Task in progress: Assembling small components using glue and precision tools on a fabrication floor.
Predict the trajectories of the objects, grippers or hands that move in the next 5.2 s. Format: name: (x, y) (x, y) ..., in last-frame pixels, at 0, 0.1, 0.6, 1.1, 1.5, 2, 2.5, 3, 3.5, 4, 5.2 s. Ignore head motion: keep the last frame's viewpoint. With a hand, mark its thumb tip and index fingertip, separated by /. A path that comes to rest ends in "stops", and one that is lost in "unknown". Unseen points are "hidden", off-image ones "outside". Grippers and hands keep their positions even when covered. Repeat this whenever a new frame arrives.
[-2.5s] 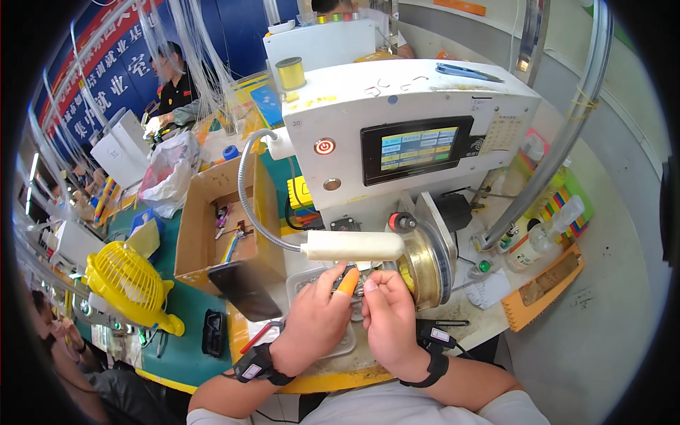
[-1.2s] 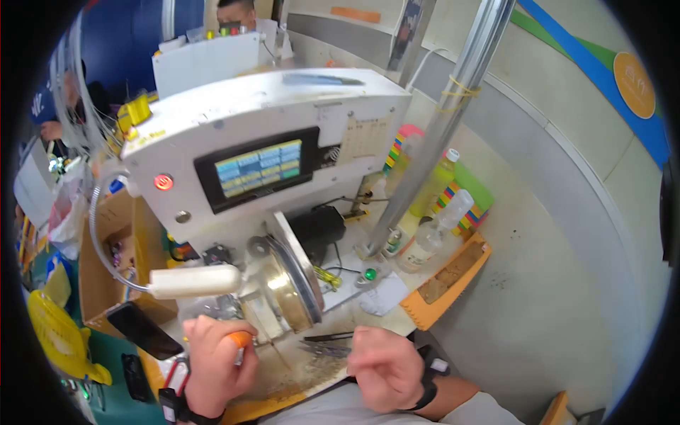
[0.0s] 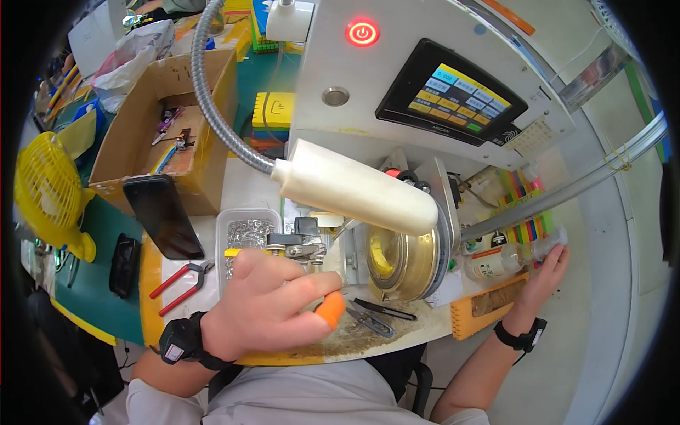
small white glue bottle with needle tip: (548, 244) (551, 244) (575, 314) (449, 342) (428, 346) (424, 343) (425, 343) (430, 345) (543, 339) (587, 251) (549, 246)
left hand: (313, 306)/(326, 311) (314, 307)/(328, 311) (331, 318)/(334, 308) (319, 326)/(333, 315) (322, 334)/(344, 306) (324, 335)/(344, 306) (323, 336)/(341, 305) (322, 335)/(339, 307) (323, 334)/(344, 309) (327, 307)/(331, 305) (327, 329)/(334, 309)
right hand: (561, 245)/(557, 234) (557, 242)/(551, 230) (594, 344)/(586, 299) (452, 381)/(473, 328) (431, 372)/(462, 340) (432, 378)/(460, 339) (438, 384)/(456, 337) (442, 388)/(459, 338) (565, 361)/(561, 330) (594, 251)/(585, 240) (394, 312)/(398, 305)

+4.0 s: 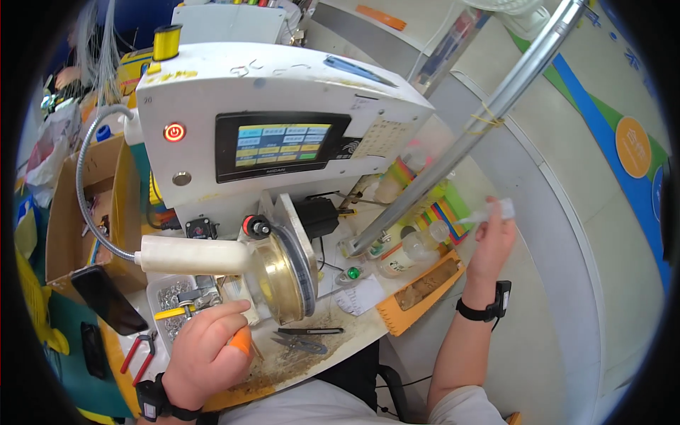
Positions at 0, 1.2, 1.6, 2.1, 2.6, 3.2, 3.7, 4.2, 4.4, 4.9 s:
small white glue bottle with needle tip: (493, 211) (445, 222) stops
flat black tweezers: (310, 330) (310, 327) (359, 363) (302, 321) (297, 322) (297, 332) (304, 342) (311, 326) stops
left hand: (247, 342)/(244, 338) (252, 359)/(247, 341) (251, 362)/(248, 354) (250, 364)/(249, 350) (250, 363)/(249, 352) (247, 369)/(246, 358) (241, 359)/(243, 346) (230, 295)/(229, 284) (241, 286)/(241, 277) (242, 287)/(245, 273)
right hand: (503, 207)/(491, 202) (321, 330)/(322, 323) (405, 357)/(354, 354) (278, 339)/(284, 315) (265, 339)/(274, 315) (251, 346)/(260, 323) (304, 353)/(316, 339) (309, 284)/(303, 274) (291, 273)/(277, 260) (273, 269)/(263, 265)

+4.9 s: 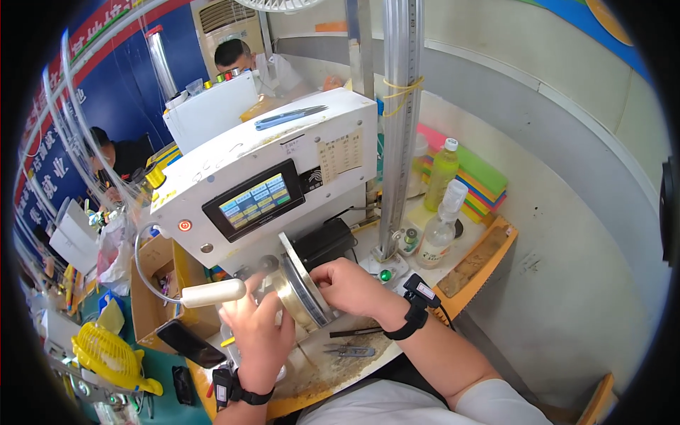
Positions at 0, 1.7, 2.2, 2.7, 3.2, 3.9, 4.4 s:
left hand: (284, 311)/(281, 300) (220, 358)/(215, 357) (154, 369)/(160, 372) (182, 379)/(185, 376) (314, 409)/(303, 408) (334, 412)/(328, 405) outside
right hand: (309, 291)/(303, 289) (459, 185)/(456, 193) outside outside (325, 406)/(322, 400) (344, 407)/(343, 401) (348, 424)/(340, 420)

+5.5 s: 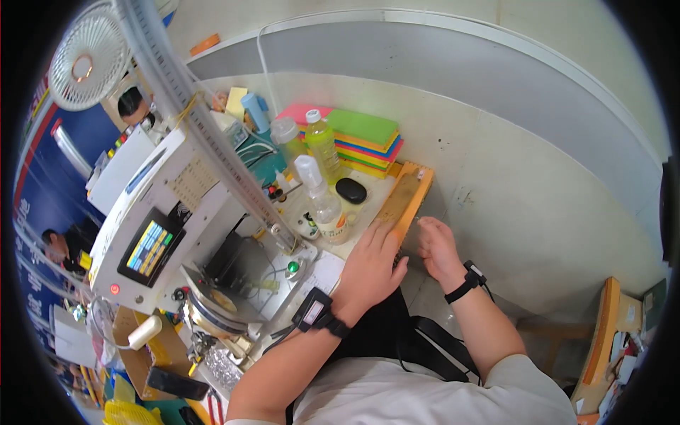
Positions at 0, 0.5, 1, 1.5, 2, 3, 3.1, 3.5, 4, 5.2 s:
left hand: (404, 260)/(394, 236) (409, 250)/(399, 217) (406, 253)/(398, 224) (408, 251)/(394, 222) (408, 251)/(395, 223) (412, 248)/(398, 217) (412, 246)/(401, 217) (365, 334)/(358, 301) (303, 392)/(288, 373) (305, 393)/(298, 375)
right hand: (422, 220)/(422, 223) (414, 221)/(413, 225) (413, 224)/(412, 228) (418, 217)/(420, 212) (419, 216)/(420, 212) (434, 196)/(433, 196) (426, 190)/(424, 193) (290, 93)/(299, 110) unknown

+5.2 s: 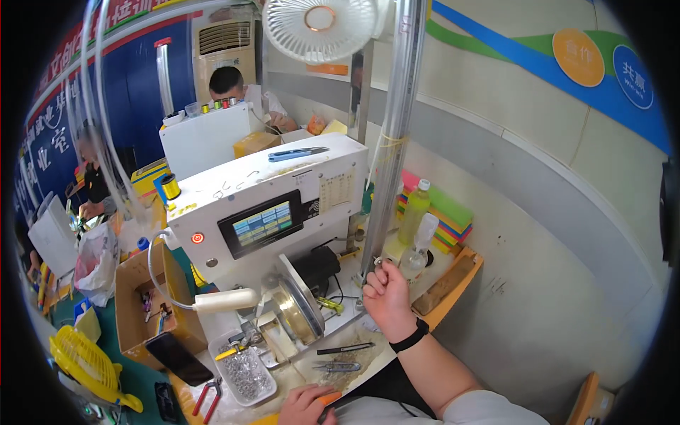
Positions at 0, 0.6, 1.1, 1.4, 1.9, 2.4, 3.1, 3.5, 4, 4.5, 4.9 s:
left hand: (330, 412)/(332, 393) (287, 336)/(291, 318) (291, 320)/(302, 326) (284, 354)/(295, 360) (297, 359)/(298, 333) (294, 328)/(309, 315) (312, 346)/(293, 325) (306, 382)/(302, 382) (262, 397)/(255, 398) (257, 386)/(249, 382) (261, 388)/(251, 385)
right hand: (383, 262)/(387, 268) (303, 301)/(297, 300) (306, 306)/(299, 304) (336, 300)/(330, 301) (329, 297)/(320, 289) (314, 297)/(307, 291) (308, 303)/(301, 296) (337, 293)/(326, 299) (303, 424)/(297, 421) (268, 388)/(263, 374) (269, 384)/(266, 376)

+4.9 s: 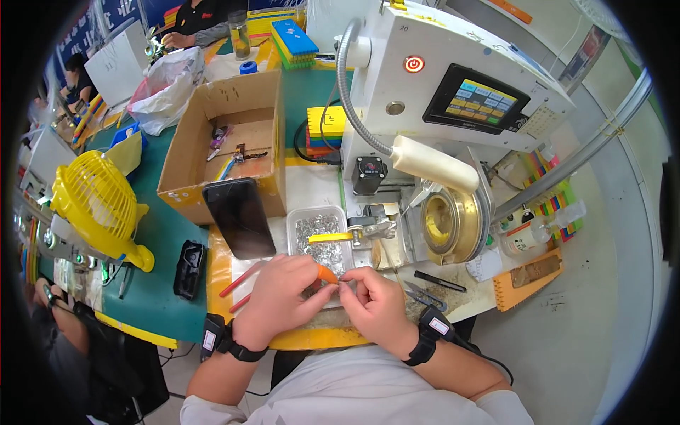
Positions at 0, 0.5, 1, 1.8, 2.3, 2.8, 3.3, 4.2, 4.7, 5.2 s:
tiny silver metal component: (342, 283) (346, 278) (343, 281) (342, 285) (336, 286) (336, 284) (341, 284) (326, 276) (351, 295) (373, 286)
left hand: (331, 290)/(322, 284) (328, 286)/(321, 279) (331, 289)/(325, 283) (325, 287)/(321, 280) (327, 293)/(322, 290) (329, 292)/(323, 287) (331, 292)/(330, 286) (325, 285)/(321, 278) (336, 301)/(340, 293) (354, 290)/(363, 286)
right hand: (342, 289)/(344, 277) (347, 284)/(351, 278) (342, 290)/(345, 277) (341, 293)/(345, 286) (341, 293)/(344, 285) (339, 292)/(341, 282) (341, 292)/(344, 281) (352, 285)/(357, 279) (356, 297)/(364, 283) (370, 297)/(376, 285)

